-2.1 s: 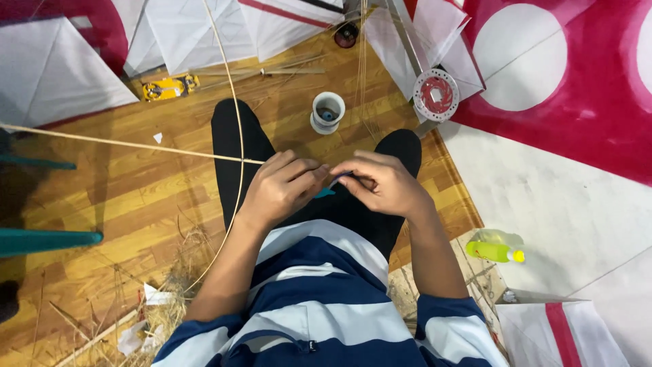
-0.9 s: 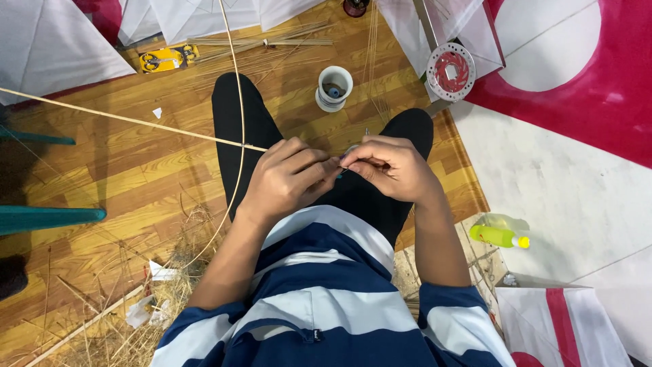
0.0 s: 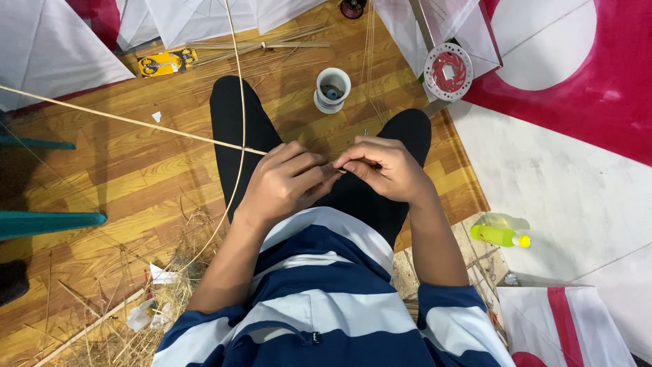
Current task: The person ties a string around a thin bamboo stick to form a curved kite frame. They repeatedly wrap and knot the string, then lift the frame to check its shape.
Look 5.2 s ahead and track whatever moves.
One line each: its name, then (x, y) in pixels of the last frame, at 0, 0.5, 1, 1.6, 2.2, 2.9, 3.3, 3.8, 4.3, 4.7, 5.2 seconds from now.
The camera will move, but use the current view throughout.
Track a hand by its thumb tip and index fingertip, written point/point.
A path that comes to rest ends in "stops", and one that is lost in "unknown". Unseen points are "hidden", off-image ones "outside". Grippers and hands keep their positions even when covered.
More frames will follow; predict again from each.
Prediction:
left hand: (336, 168)/(335, 171) (336, 167)/(334, 168) (329, 155)/(324, 163) (336, 162)/(329, 170) (337, 165)/(334, 171) (335, 163)/(333, 171) (333, 163)/(332, 170) (329, 156)/(325, 165) (328, 156)/(325, 164) (335, 162)/(331, 170) (334, 159)/(334, 163)

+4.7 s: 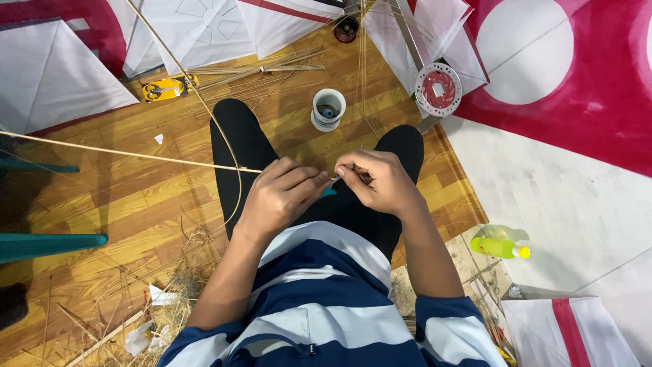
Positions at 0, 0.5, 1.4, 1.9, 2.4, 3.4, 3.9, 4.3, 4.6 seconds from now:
right hand: (339, 165)/(330, 166) (331, 176)/(325, 182) (338, 183)/(332, 181) (341, 174)/(336, 173) (335, 173)/(330, 173) (340, 169)/(336, 169) (334, 175)/(327, 180) (342, 170)/(337, 175) (339, 168)/(333, 174)

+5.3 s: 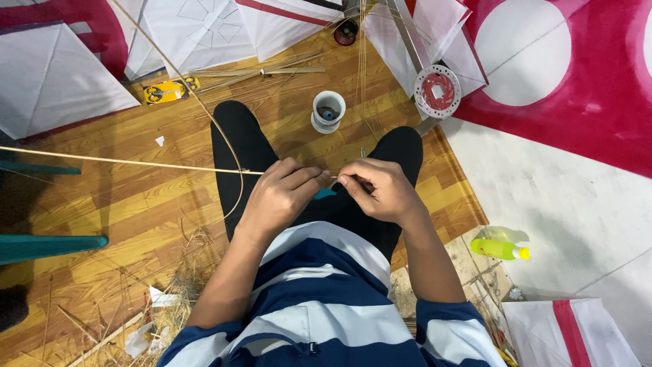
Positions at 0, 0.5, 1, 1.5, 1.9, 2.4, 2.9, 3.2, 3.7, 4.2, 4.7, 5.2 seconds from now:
bamboo cross kite frame with string: (241, 171) (244, 172) (238, 172) (259, 152) (291, 155) (272, 80) outside outside outside outside (225, 82) (93, 130)
left hand: (326, 178)/(325, 182) (329, 180)/(327, 185) (325, 174)/(323, 181) (339, 192)/(335, 197) (339, 237)/(341, 236) (177, 6)/outside outside outside outside outside (332, 93)/(331, 87) (337, 138)/(341, 133)
right hand: (341, 174)/(336, 181) (341, 167)/(334, 174) (335, 182)/(329, 190) (361, 158)/(356, 158) (400, 89)/(420, 46) (412, 67)/(406, 63) (448, 35)/(435, 35) (458, 20)/(446, 23) (478, 17)/(469, 17) (509, 9)/(485, 19) (372, 90)/(368, 92) (369, 131)/(359, 121)

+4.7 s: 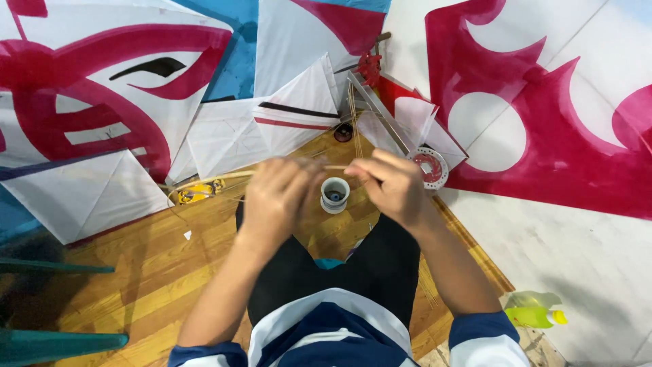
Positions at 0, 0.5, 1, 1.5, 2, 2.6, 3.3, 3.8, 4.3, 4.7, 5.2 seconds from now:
bamboo cross kite frame with string: (250, 173) (169, 208) (165, 213) (148, 214) (120, 208) (135, 220) (130, 213) (123, 222) (135, 213) (127, 231) (120, 227)
left hand: (322, 173)/(321, 169) (328, 202)/(330, 198) (326, 203)/(327, 201) (328, 206)/(330, 204) (329, 213)/(331, 212) (328, 211)/(329, 209) (329, 215)/(334, 213) (323, 210)/(330, 208) (326, 218)/(333, 216) (322, 210)/(329, 210) (322, 212)/(329, 210)
right hand: (350, 168)/(348, 170) (353, 196)/(344, 190) (347, 205)/(348, 201) (349, 209)/(351, 205) (353, 207)/(349, 205) (348, 210)/(343, 208) (354, 200)/(348, 200) (348, 214)/(345, 213) (351, 205)/(349, 207) (345, 216)/(343, 216) (352, 227)/(350, 226)

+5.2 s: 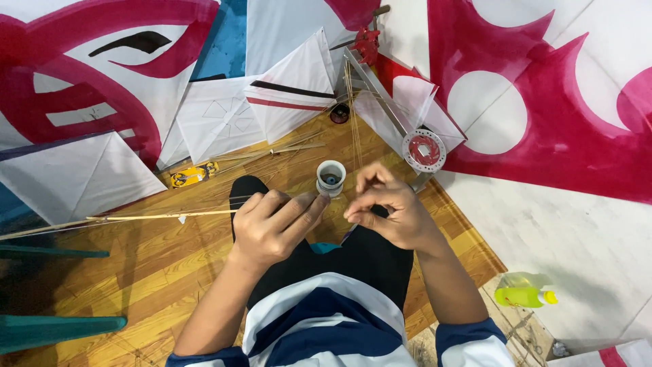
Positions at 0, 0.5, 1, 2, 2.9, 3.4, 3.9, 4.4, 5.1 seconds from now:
bamboo cross kite frame with string: (100, 218) (120, 228) (130, 229) (138, 241) (136, 242) (127, 247) (124, 245) (128, 230) (133, 228)
left hand: (317, 199)/(325, 198) (321, 198)/(325, 195) (323, 199)/(326, 197) (312, 190)/(317, 189) (313, 186)/(317, 186) (315, 186)/(316, 188) (317, 190)/(317, 192) (319, 194)/(321, 194) (322, 196)/(323, 195)
right hand: (349, 215)/(346, 213) (338, 207)/(335, 211) (339, 200)/(334, 209) (336, 188)/(356, 177) (332, 184)/(341, 170) (333, 184)/(338, 172) (331, 190)/(337, 176) (334, 193)/(341, 176) (333, 195)/(337, 185)

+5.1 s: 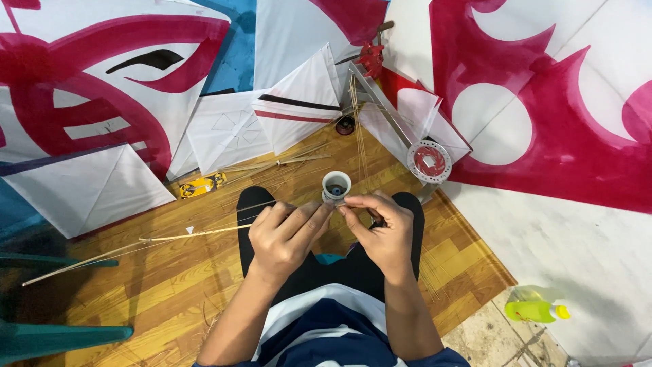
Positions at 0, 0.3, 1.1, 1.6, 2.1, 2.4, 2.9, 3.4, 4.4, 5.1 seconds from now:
right hand: (341, 207)/(344, 198) (339, 209)/(342, 196) (338, 210)/(345, 190) (335, 212)/(342, 191) (340, 212)/(338, 212) (341, 221)/(339, 222) (342, 208)/(342, 214) (343, 204)/(369, 226) (345, 203)/(354, 190) (345, 202)/(357, 180)

